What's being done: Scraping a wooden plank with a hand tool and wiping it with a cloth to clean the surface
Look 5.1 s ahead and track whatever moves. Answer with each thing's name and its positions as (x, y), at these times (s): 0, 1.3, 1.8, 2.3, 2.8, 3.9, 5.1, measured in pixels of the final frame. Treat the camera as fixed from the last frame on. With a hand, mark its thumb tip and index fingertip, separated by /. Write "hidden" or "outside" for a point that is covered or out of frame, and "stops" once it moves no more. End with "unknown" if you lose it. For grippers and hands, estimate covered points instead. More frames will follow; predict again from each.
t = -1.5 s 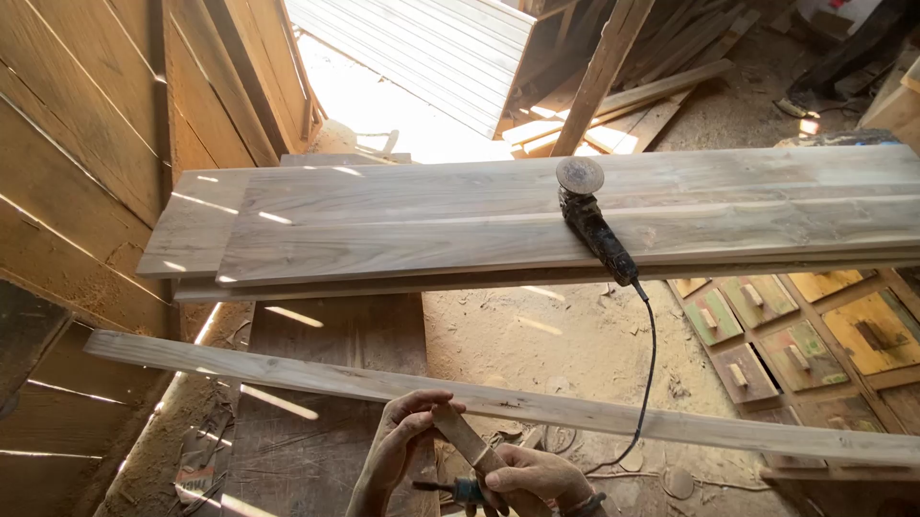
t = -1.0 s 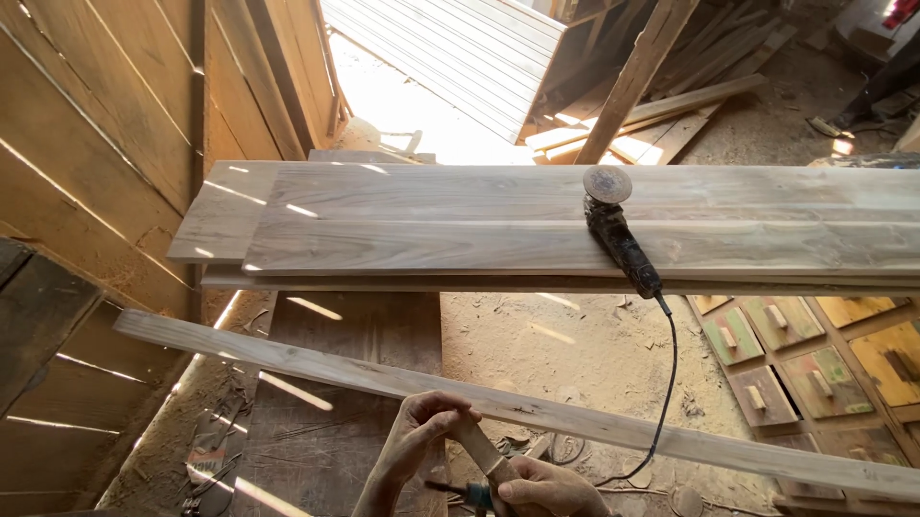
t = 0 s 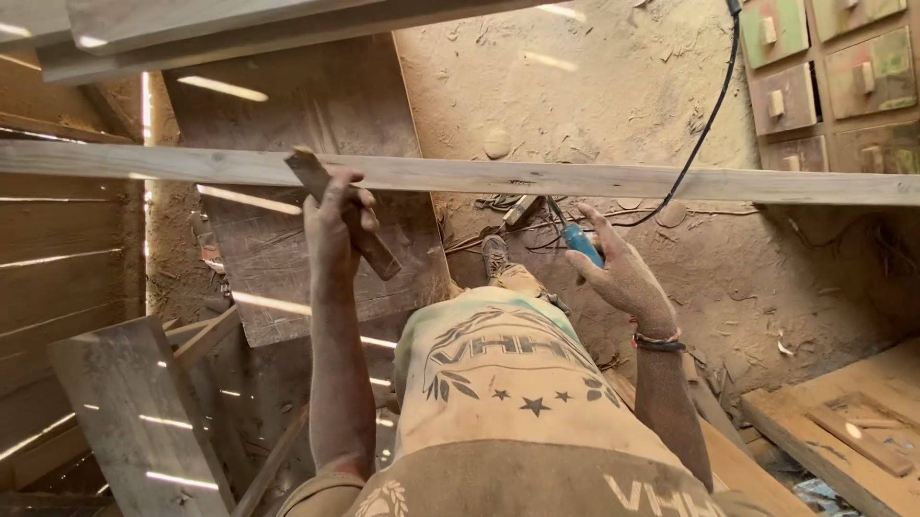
blue-handled chisel: (576, 238) (541, 200) (534, 196) (549, 181) (543, 172) (559, 196) (542, 189)
wooden-handled putty knife: (345, 215) (424, 170) (420, 161) (450, 162) (409, 179) (361, 200) (364, 196)
left hand: (341, 174)/(355, 178) (446, 166)/(451, 184) (448, 164)/(452, 179) (476, 182)/(450, 180) (433, 183)/(410, 168) (394, 190)/(333, 189) (397, 195)/(343, 187)
right hand: (569, 257)/(575, 203) (538, 212)/(532, 201) (532, 201)/(523, 197) (552, 191)/(546, 176) (540, 185)/(537, 166) (562, 206)/(554, 185) (538, 186)/(527, 190)

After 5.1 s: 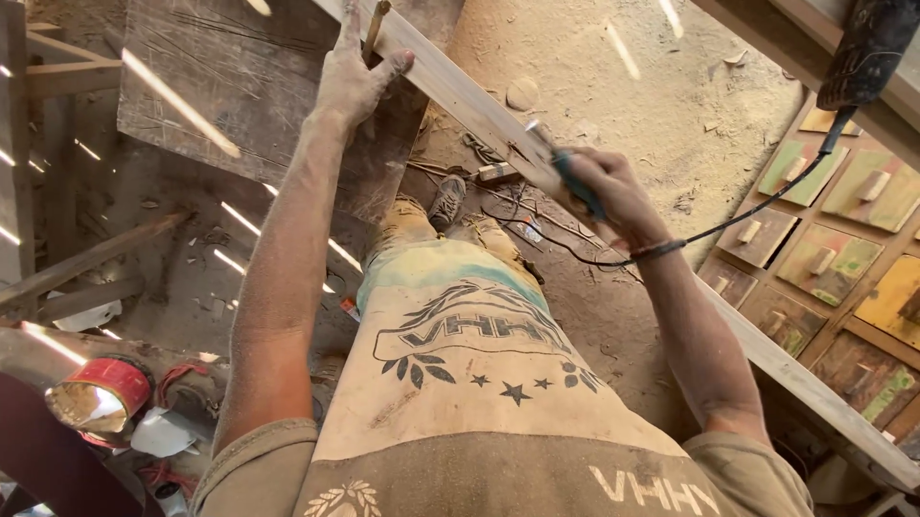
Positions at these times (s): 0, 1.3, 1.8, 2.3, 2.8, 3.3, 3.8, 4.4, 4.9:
blue-handled chisel: (566, 171) (551, 168) (570, 128) (553, 188) (556, 177) (539, 175) (571, 175) (582, 171) (565, 184)
wooden-handled putty knife: (374, 32) (379, 37) (372, 30) (482, 93) (407, 42) (412, 45) (439, 94) (450, 129) (518, 113)
left hand: (412, 61)/(356, 0) (420, 63)/(366, 4) (414, 44)/(379, 22) (491, 121)/(485, 76) (432, 54)/(387, 8) (433, 67)/(402, 13) (450, 87)/(454, 60) (483, 126)/(486, 120) (516, 142)/(499, 127)
right hand: (567, 165)/(550, 161) (536, 170)/(539, 160) (578, 122)/(562, 113) (544, 201)/(552, 166) (552, 186)/(546, 168) (537, 184)/(534, 166) (559, 185)/(572, 155) (572, 178)/(580, 162) (552, 191)/(569, 166)

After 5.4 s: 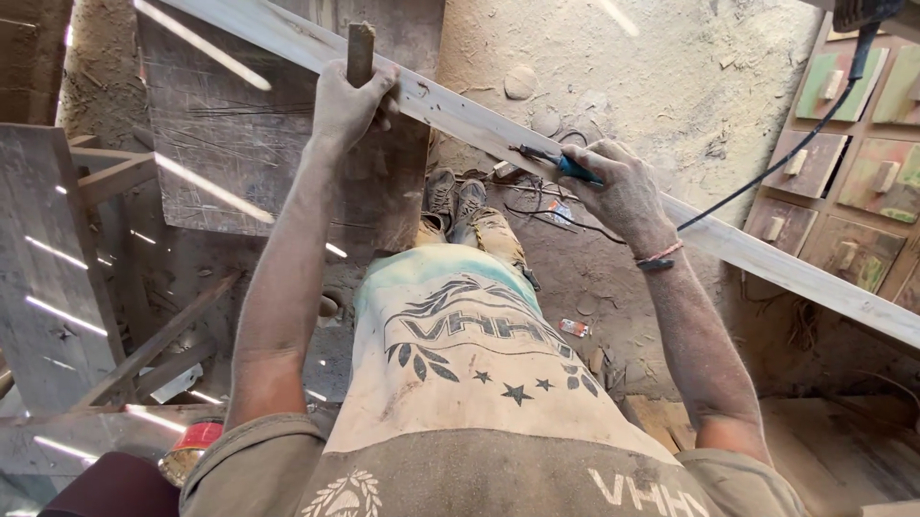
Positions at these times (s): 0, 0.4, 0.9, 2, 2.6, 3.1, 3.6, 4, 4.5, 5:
blue-handled chisel: (566, 165) (563, 168) (556, 166) (560, 193) (545, 174) (580, 166) (599, 182) (583, 195) (610, 159) (594, 197)
wooden-handled putty knife: (361, 60) (356, 57) (365, 58) (493, 148) (437, 161) (491, 162) (449, 169) (488, 205) (509, 206) (481, 202)
left hand: (395, 71)/(391, 86) (392, 71)/(388, 84) (404, 81)/(403, 89) (484, 153)/(479, 147) (457, 172)/(463, 160) (505, 170)/(502, 162) (467, 172)/(462, 183) (504, 198)/(503, 190) (538, 199)/(519, 188) (501, 188)/(503, 190)
right hand: (558, 179)/(563, 150) (563, 187)/(561, 155) (544, 178)/(551, 152) (554, 205)/(561, 176) (546, 190)/(543, 160) (576, 180)/(571, 162) (593, 199)/(589, 176) (587, 209)/(576, 182) (612, 164)/(600, 146) (601, 212)/(591, 188)

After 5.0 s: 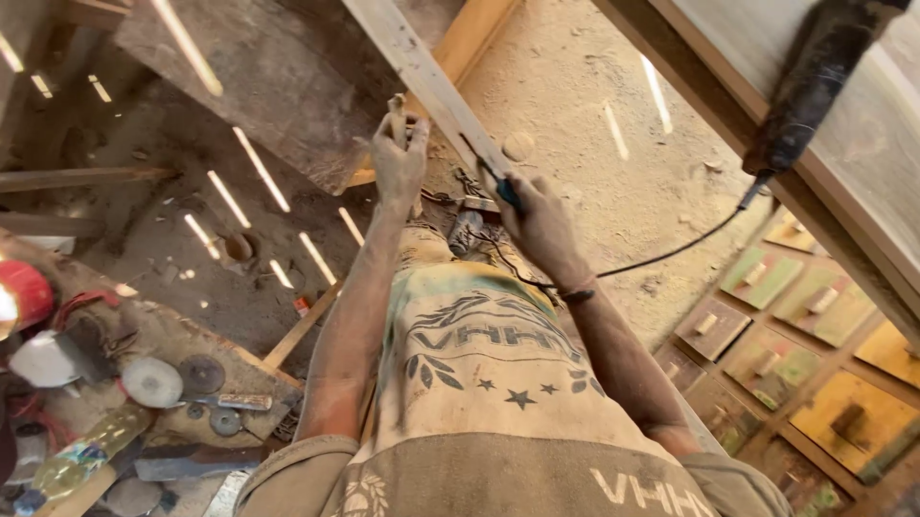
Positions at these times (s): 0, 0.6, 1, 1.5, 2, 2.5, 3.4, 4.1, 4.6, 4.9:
blue-handled chisel: (502, 185) (498, 182) (499, 170) (532, 157) (507, 179) (499, 168) (500, 153) (497, 148) (493, 139) (509, 142)
wooden-handled putty knife: (398, 126) (422, 130) (432, 132) (432, 129) (421, 105) (429, 101) (420, 91) stops
left hand: (423, 124)/(424, 129) (448, 137)/(445, 134) (458, 140)/(456, 135) (458, 138)/(456, 157) (439, 112)/(438, 119) (446, 99)/(435, 74) (441, 92)/(428, 75) (446, 90)/(433, 67) stops
right hand: (500, 202)/(503, 177) (495, 195)/(500, 168) (490, 180)/(494, 154) (534, 152)/(532, 137) (506, 193)/(514, 165) (499, 181)/(507, 151) (498, 168)/(504, 142) (492, 160)/(500, 137) (497, 149)/(498, 134) (508, 154)/(515, 132)

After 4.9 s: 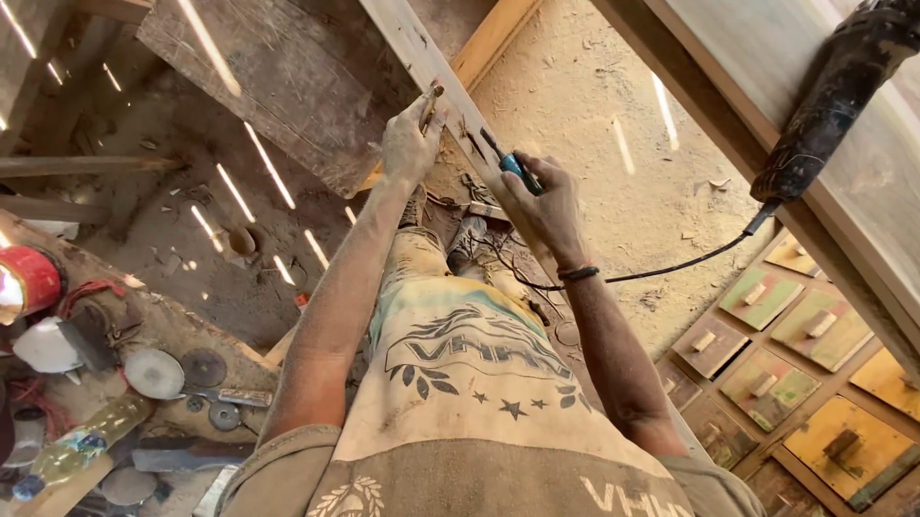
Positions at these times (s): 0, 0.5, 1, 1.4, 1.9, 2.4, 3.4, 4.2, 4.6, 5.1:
blue-handled chisel: (512, 165) (499, 169) (541, 159) (534, 174) (534, 174) (534, 172) (512, 178) (301, 67) (236, 23) (236, 23)
wooden-handled putty knife: (428, 111) (433, 112) (444, 123) (469, 106) (466, 111) (417, 84) (400, 249) (184, 116) (194, 67) (325, 188)
left hand: (444, 111)/(440, 85) (451, 112)/(445, 93) (470, 128)/(461, 122) (452, 113)/(445, 113) (469, 128)/(467, 129) (422, 101)/(422, 98) (412, 204)/(418, 207) (190, 60)/(227, 72) (224, 34)/(273, 44) (311, 3)/outside
right hand: (510, 177)/(518, 155) (494, 179)/(504, 159) (558, 153)/(548, 152) (541, 185)/(540, 175) (543, 185)/(542, 176) (544, 185)/(539, 177) (496, 195)/(506, 177) (265, 65)/(288, 42) (163, 120)/(185, 130) (317, 194)/(322, 184)

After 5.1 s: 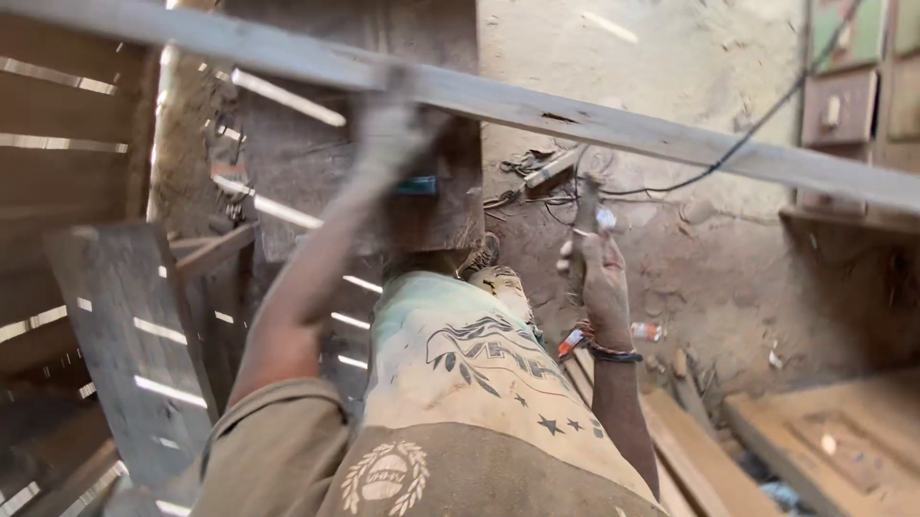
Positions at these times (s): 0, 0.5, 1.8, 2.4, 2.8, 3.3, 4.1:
wooden-handled putty knife: (585, 230) (545, 137) (533, 125) (543, 129) (547, 131) (513, 129) (568, 145)
left hand: (447, 112)/(414, 61) (373, 102)/(358, 10) (361, 72)/outside (361, 68)/outside (354, 52)/(361, 0) (361, 65)/outside (362, 69)/outside
right hand: (587, 238)/(576, 229) (533, 158)/(550, 138) (526, 146)/(533, 140) (520, 155)/(530, 146) (530, 132)/(547, 122) (496, 134)/(503, 138) (560, 159)/(577, 138)

